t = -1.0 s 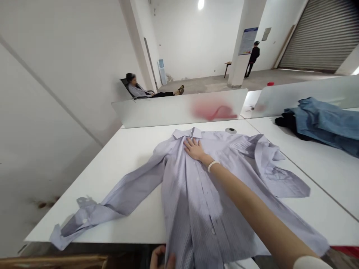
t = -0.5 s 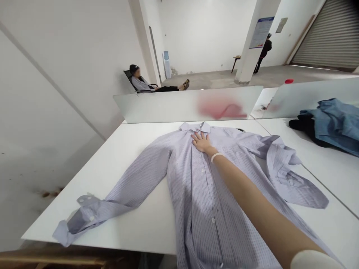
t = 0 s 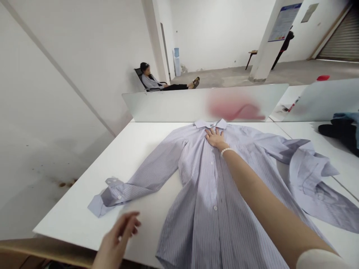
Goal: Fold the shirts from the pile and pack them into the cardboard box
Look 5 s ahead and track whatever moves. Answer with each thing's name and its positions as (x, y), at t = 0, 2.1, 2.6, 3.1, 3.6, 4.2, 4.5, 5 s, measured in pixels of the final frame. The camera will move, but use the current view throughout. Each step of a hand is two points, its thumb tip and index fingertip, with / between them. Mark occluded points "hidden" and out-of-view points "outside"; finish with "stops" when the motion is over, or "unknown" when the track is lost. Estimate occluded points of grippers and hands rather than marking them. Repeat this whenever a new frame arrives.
lavender striped shirt: (216, 187) (217, 186) (216, 186) (217, 185) (217, 192) (223, 194) stops
left hand: (136, 221)/(139, 218) (107, 164)/(82, 163) (136, 156)/(134, 152) (133, 156)/(134, 153) (133, 160)/(135, 154) (168, 239)/(171, 219) (174, 263)/(178, 239) (160, 268)/(155, 240)
right hand: (206, 135)/(206, 130) (208, 134)/(206, 129) (207, 134)/(206, 130) (209, 135)/(208, 134) (213, 173)/(207, 162) outside/(240, 262) outside outside

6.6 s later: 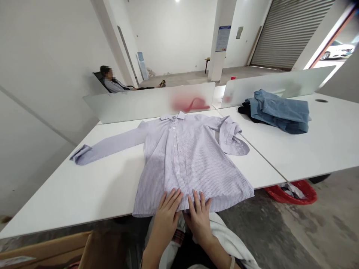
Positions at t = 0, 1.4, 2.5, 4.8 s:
left hand: (176, 208)/(184, 194) (186, 207)/(191, 193) (189, 208)/(187, 193) unknown
right hand: (189, 209)/(186, 197) (229, 201)/(225, 201) (191, 192)/(186, 178) (306, 140)/(301, 140)

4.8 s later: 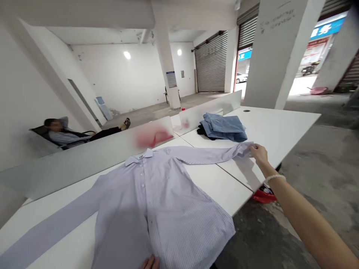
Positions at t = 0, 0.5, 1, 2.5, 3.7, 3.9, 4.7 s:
lavender striped shirt: (149, 203) (143, 224) (152, 218) (149, 214) (148, 217) (149, 220) (151, 218)
right hand: (250, 147)/(248, 148) (150, 175)/(143, 173) (179, 172)/(174, 171) (133, 233)/(125, 229) (165, 183)/(164, 181) (177, 194)/(177, 194) (153, 201)/(152, 192)

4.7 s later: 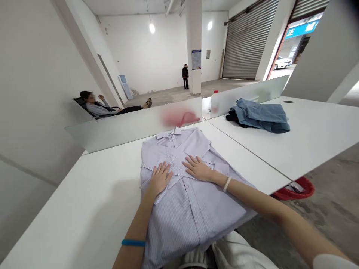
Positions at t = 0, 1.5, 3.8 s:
lavender striped shirt: (184, 182) (188, 182) (176, 172)
left hand: (172, 173)/(170, 165) outside (146, 162)/(145, 159)
right hand: (188, 169)/(186, 162) (254, 206)/(250, 201) (193, 140)/(190, 138)

